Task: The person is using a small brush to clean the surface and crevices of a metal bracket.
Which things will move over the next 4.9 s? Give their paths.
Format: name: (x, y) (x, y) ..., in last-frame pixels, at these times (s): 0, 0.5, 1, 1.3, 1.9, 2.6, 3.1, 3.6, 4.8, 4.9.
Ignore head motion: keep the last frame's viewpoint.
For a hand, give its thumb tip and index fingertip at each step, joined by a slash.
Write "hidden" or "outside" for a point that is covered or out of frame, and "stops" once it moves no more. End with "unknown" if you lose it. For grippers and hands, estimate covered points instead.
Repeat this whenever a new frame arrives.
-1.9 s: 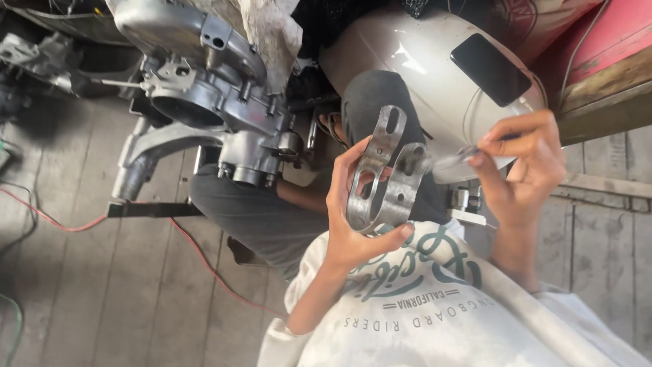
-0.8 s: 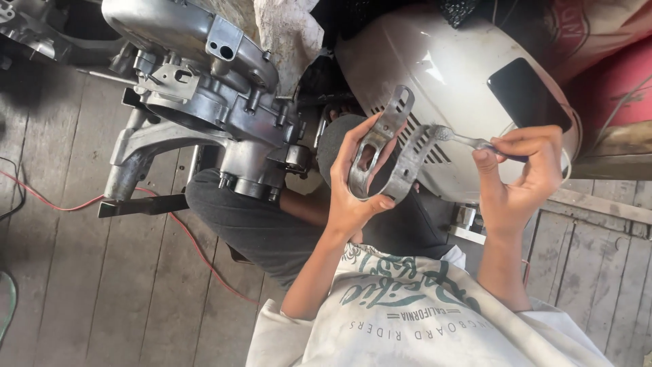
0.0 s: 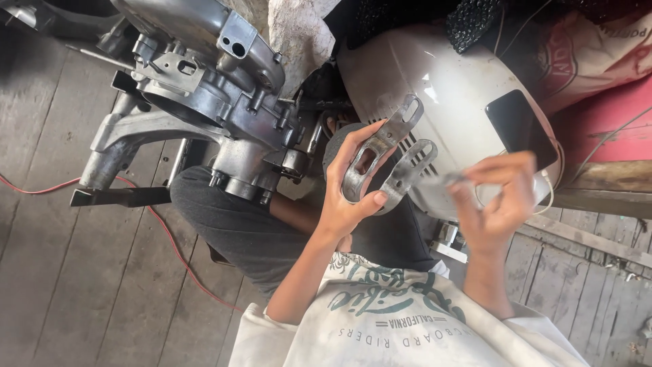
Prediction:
curved slotted metal bracket: (385, 163) (386, 157) (376, 156) (374, 152) (373, 156) (372, 157) (373, 152) (376, 149) (367, 148) (368, 150)
small blue-handled brush: (458, 179) (450, 182) (457, 150) (453, 141) (436, 177) (422, 177) (429, 174) (445, 149) (422, 168) (420, 177)
left hand: (393, 200)/(385, 124) (391, 215)/(383, 119) (382, 212)/(370, 119) (380, 203)/(369, 114) (380, 197)/(372, 117) (386, 194)/(369, 119) (387, 190)/(371, 117) (390, 187)/(371, 113) (373, 181)/(366, 115) (373, 182)/(366, 115)
right hand: (446, 177)/(465, 176) (445, 173)/(458, 174) (443, 152)/(457, 156) (439, 144)/(450, 147) (430, 171)/(443, 170) (417, 172)/(428, 170) (420, 173)/(431, 168) (438, 150)/(446, 151) (417, 168)/(424, 177) (415, 176)/(424, 182)

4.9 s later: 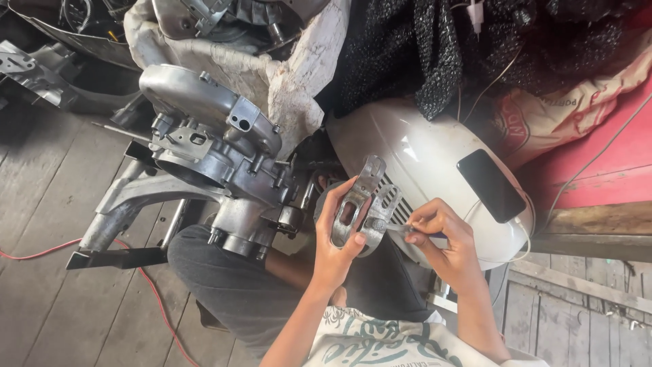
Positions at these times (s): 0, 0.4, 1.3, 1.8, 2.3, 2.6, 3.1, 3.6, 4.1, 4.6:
small blue-handled brush: (410, 230) (417, 228) (416, 232) (414, 209) (397, 231) (412, 209) (410, 235) (402, 234) (407, 218) (407, 228)
left hand: (369, 236)/(359, 179) (382, 241)/(364, 182) (382, 240)/(361, 182) (381, 243)/(358, 184) (364, 248)/(351, 184) (370, 243)/(355, 182) (374, 240)/(358, 182) (374, 241)/(356, 184) (370, 247)/(355, 189) (374, 241)/(359, 185)
right hand: (405, 230)/(413, 235) (415, 221)/(415, 221) (412, 232)/(408, 230) (401, 209)/(415, 206) (382, 230)/(397, 227) (397, 206)/(410, 207) (397, 241)/(415, 233) (393, 240)/(414, 235) (389, 216)/(402, 223) (396, 227)/(404, 226)

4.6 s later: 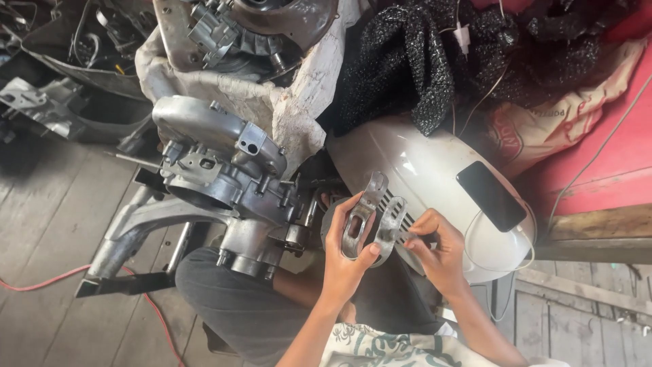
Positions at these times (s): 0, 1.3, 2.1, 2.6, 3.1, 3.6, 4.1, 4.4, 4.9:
curved slotted metal bracket: (371, 224) (374, 217) (374, 217) (372, 219) (370, 220) (376, 224) (384, 227) stops
small blue-handled brush: (414, 236) (415, 225) (423, 216) (421, 213) (413, 241) (438, 204) (445, 210) (452, 189) (445, 187)
left hand: (385, 247)/(368, 197) (388, 240)/(366, 193) (393, 241)/(367, 193) (390, 242)/(366, 193) (384, 242)/(365, 193) (394, 247)/(369, 194) (399, 249)/(377, 198) (390, 250)/(378, 201) (386, 254)/(380, 203)
right hand: (404, 236)/(410, 235) (409, 221)/(410, 228) (415, 215)/(422, 220) (413, 213)/(425, 218) (400, 241)/(415, 242) (424, 206)/(436, 202) (422, 198)/(443, 216) (434, 180)/(451, 194) (426, 185)/(446, 195)

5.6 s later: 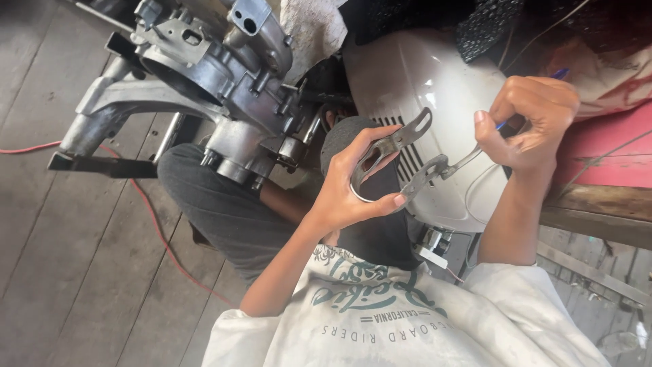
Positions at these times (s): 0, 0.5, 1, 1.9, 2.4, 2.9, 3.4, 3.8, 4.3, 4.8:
curved slotted metal bracket: (397, 166) (396, 173) (402, 170) (383, 163) (401, 169) (400, 162) (389, 161) (391, 168) (395, 166) (409, 149)
small blue-handled brush: (499, 127) (493, 138) (483, 130) (473, 164) (488, 142) (494, 138) (474, 171) (484, 167) (478, 164) (475, 161)
left hand: (401, 200)/(400, 133) (397, 197)/(397, 142) (404, 199)/(401, 139) (403, 195)/(382, 129) (403, 198)/(404, 138) (402, 187)/(399, 132) (394, 176)/(384, 125) (387, 178)/(384, 179) (396, 165)/(384, 166) (357, 150)/(383, 116)
right hand: (478, 116)/(504, 133) (472, 131)/(496, 144) (468, 122)/(492, 135) (454, 145)/(471, 161) (477, 124)/(494, 145) (485, 114)/(507, 137) (473, 141)/(489, 163) (487, 133)/(506, 156) (472, 142)/(486, 161) (456, 146)/(463, 159)

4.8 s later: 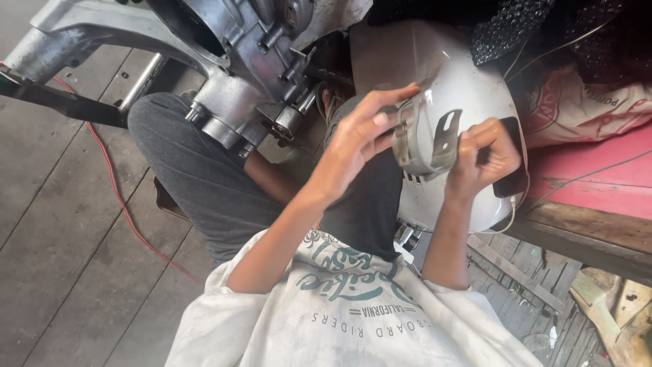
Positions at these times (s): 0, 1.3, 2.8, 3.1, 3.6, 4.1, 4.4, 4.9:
curved slotted metal bracket: (425, 131) (432, 180) (407, 184) (408, 195) (404, 193) (404, 205) (403, 200) (405, 205)
small blue-handled brush: (479, 155) (484, 200) (428, 216) (420, 228) (420, 225) hidden hidden hidden
left hand: (385, 119)/(412, 89) (395, 237)/(400, 175) (400, 220)/(400, 174) (406, 231)/(411, 191) (403, 226)/(413, 201) (397, 232)/(408, 212) (406, 233)/(414, 210) (396, 235)/(410, 220)
right hand: (464, 137)/(467, 152) (517, 196)/(472, 178) (419, 236)/(425, 200) (418, 231)/(426, 208) (418, 222)/(418, 196) (400, 227)/(408, 208) (422, 224)/(409, 209) (401, 232)/(407, 218)

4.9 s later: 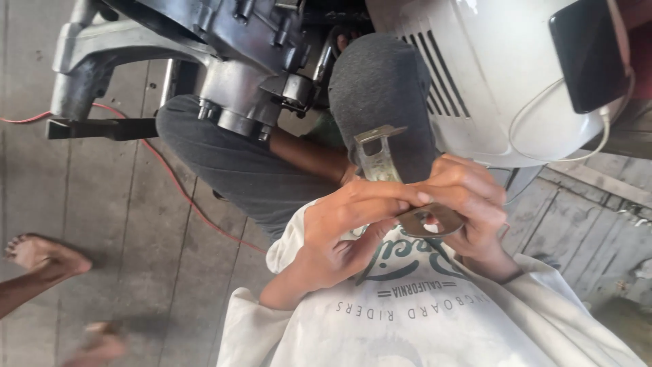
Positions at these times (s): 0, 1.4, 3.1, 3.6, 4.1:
curved slotted metal bracket: (402, 186) (463, 251) (498, 225) (539, 229) (505, 225)
small blue-handled brush: hidden (545, 184) (535, 154) (558, 114) (553, 124)
left hand: (395, 222)/(399, 210) (436, 268)/(432, 318) (450, 264)/(438, 285) (428, 270)/(407, 298) (417, 271)/(394, 296)
right hand: (408, 212)/(412, 196) (543, 214)/(574, 201) (471, 214)/(489, 210) (561, 183)/(544, 162) (485, 186)/(495, 177)

